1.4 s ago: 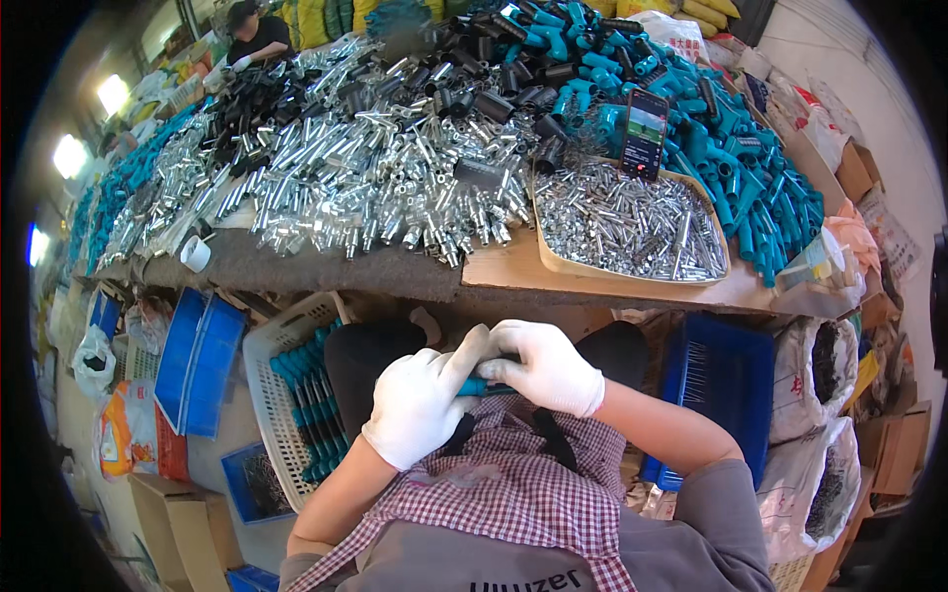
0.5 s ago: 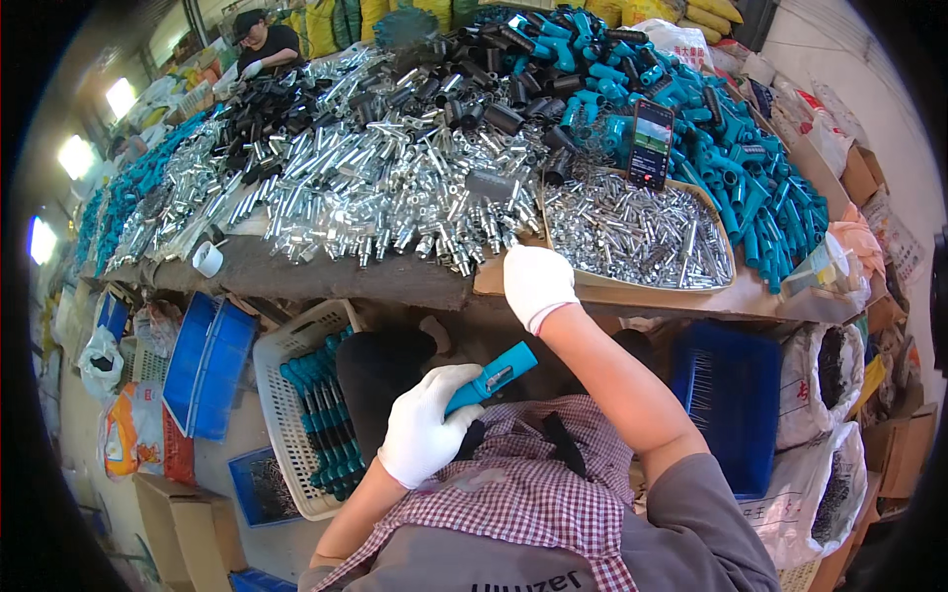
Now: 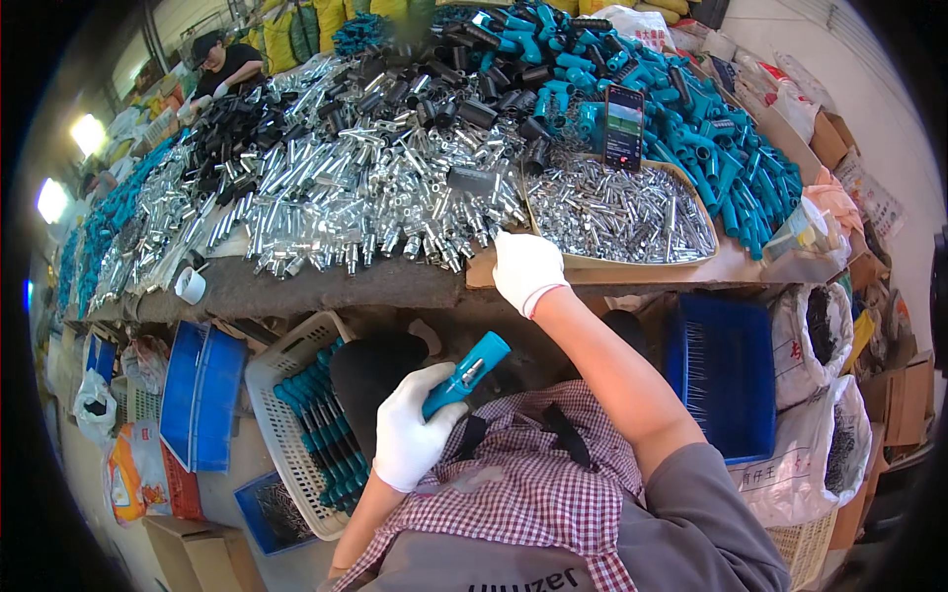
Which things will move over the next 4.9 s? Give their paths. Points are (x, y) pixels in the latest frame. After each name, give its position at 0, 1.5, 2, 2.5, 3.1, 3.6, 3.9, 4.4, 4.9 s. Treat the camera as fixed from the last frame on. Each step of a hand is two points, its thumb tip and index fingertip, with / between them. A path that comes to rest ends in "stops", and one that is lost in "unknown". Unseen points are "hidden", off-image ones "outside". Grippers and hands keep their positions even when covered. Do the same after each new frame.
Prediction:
teal spray gun barrel with metal end: (462, 379) (465, 342) (431, 346) (418, 348) (483, 378) (504, 382) (508, 415) (527, 375) (483, 378)
black grip sleeve: (471, 181) (471, 181) (471, 181) (470, 230) (507, 285) (515, 322) (517, 369) (534, 360) (514, 360)
left hand: (460, 410)/(447, 371) (471, 373)/(451, 340) (416, 354)/(435, 328) (404, 360)/(417, 330) (464, 385)/(485, 362) (486, 364)/(512, 348) (523, 387)/(508, 362) (549, 383)/(522, 368) (520, 395)/(498, 338)
right hand: (505, 256)/(505, 257) (481, 352)/(486, 338) (459, 252)/(456, 229) (479, 253)/(473, 220) (521, 272)/(499, 244) (530, 322)/(508, 278) (523, 362)/(506, 339) (646, 231)/(641, 219) (536, 337)/(528, 328)

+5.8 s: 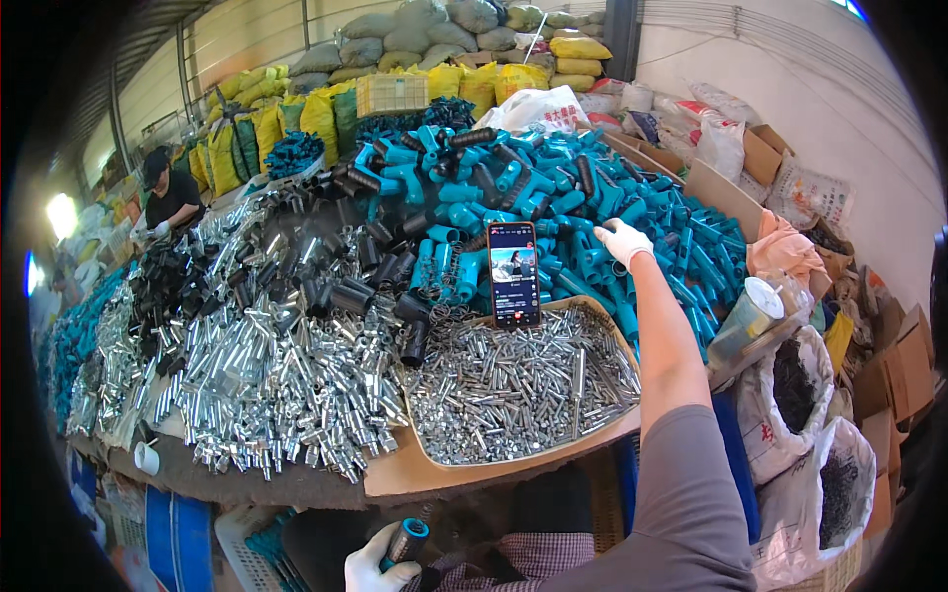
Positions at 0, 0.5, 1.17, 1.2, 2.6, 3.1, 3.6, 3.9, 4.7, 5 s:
teal spray gun barrel with metal end: (396, 556) (418, 565) (403, 588) (404, 588) outside outside outside (336, 583) outside (361, 591)
black grip sleeve: (406, 543) (437, 551) (422, 574) (423, 574) outside outside outside (352, 575) (384, 591) (383, 587)
metal valve pin with spring: (430, 517) (463, 521) (454, 539) (459, 540) (399, 591) hidden hidden hidden hidden hidden
teal pistol handle: hidden (596, 269) (581, 297) (565, 338) outside outside (462, 591) (417, 565) outside outside
left hand: (414, 560)/(397, 519) (462, 579)/(424, 528) outside/(413, 550) outside/(417, 548) outside/(368, 580) outside outside/(381, 575) outside/(346, 552) outside/(374, 582) outside/(379, 581)
right hand: (598, 228)/(610, 225) (585, 257)/(601, 235) (606, 311)/(584, 300) (570, 363)/(557, 350) outside/(404, 570) outside outside/(408, 581) (428, 529)/(394, 512) outside/(381, 562) outside/(381, 577)

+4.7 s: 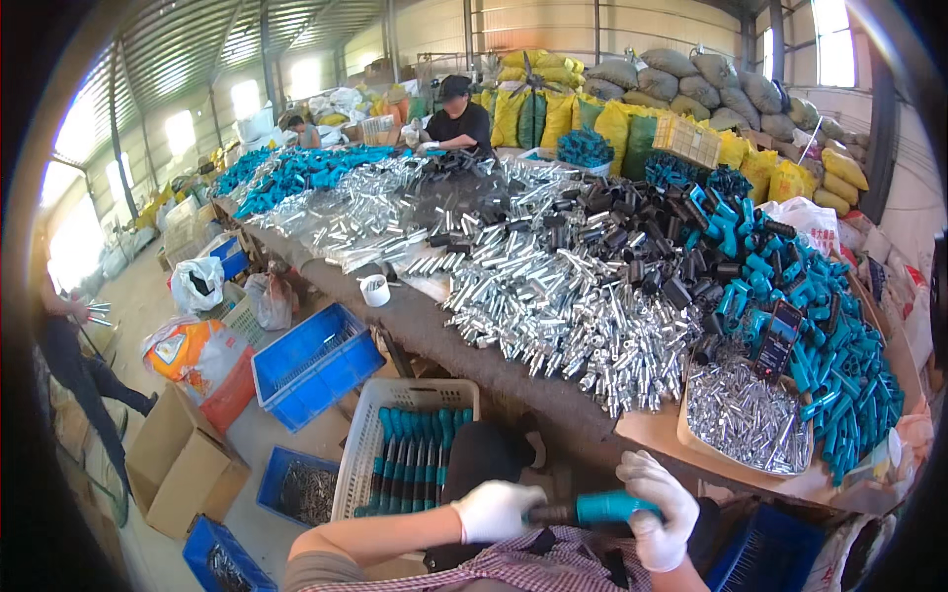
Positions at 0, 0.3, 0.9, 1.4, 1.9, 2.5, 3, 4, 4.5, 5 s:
teal spray gun barrel with metal end: (526, 515) (525, 504) (523, 482) (524, 521) (521, 517) (623, 492) (593, 505) (578, 513) (578, 520) (582, 522)
black grip sleeve: (552, 514) (548, 511) (544, 476) (550, 526) (546, 522) (610, 524) (598, 536) hidden hidden hidden
teal pistol handle: (618, 508) (597, 506) (611, 465) (609, 534) (589, 535) (600, 548) (604, 561) (666, 525) (671, 528) (653, 530)
chrome nozzle tip: hidden hidden hidden hidden hidden hidden (490, 342) (530, 487) (536, 501) (550, 511)
left hand: (541, 524)/(541, 504) (540, 523)/(539, 506) (539, 501)/(536, 484) (519, 522)/(529, 509) (521, 520)/(529, 507) (491, 389)/(489, 374) (497, 356)/(493, 346) (542, 495)/(548, 484) (542, 494)/(544, 491) (547, 514)/(558, 495)
right hand: (647, 508)/(638, 471) (642, 503)/(625, 484) (635, 506)/(630, 486) (636, 479)/(625, 485) (568, 552)/(572, 512) (602, 502)/(597, 488) (578, 518)/(576, 488) (560, 522)/(566, 497) (560, 528)/(567, 505) (565, 532)/(562, 513)

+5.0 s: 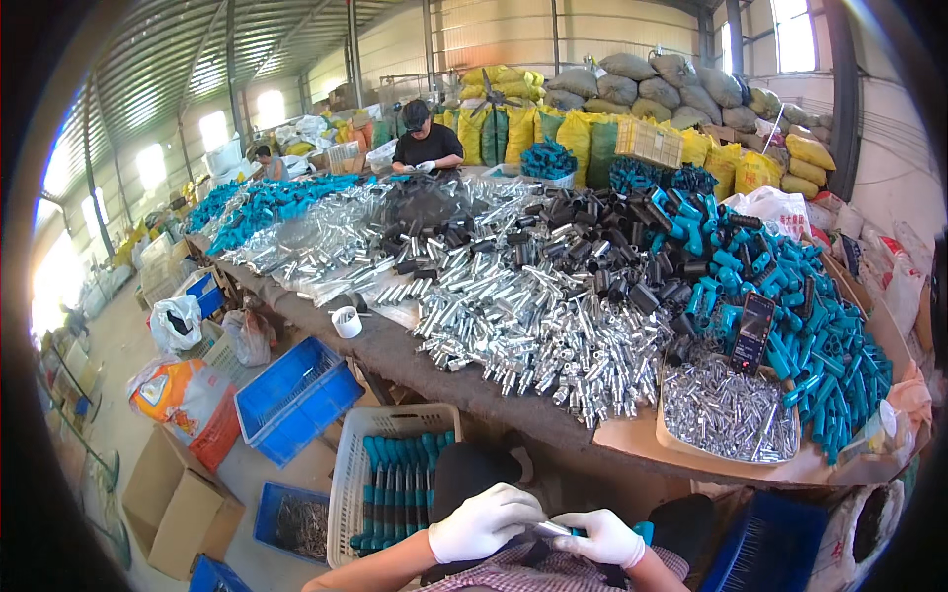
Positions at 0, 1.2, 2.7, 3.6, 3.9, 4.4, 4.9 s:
teal spray gun barrel with metal end: (570, 533) (569, 530) (510, 478) (524, 355) stops
black grip sleeve: hidden hidden (503, 513) (526, 393) stops
teal pistol handle: (643, 533) (657, 533) (501, 556) (530, 440) stops
chrome nozzle tip: (535, 525) (518, 516) (523, 406) (521, 298) (517, 298) stops
left hand: (532, 528)/(541, 509) (531, 520)/(537, 504) (524, 513)/(522, 504) (537, 380)/(541, 377) (533, 377)/(537, 375) stops
right hand: (553, 544)/(549, 526) (551, 542)/(554, 521) (580, 457)/(607, 408) (605, 420)/(596, 413) stops

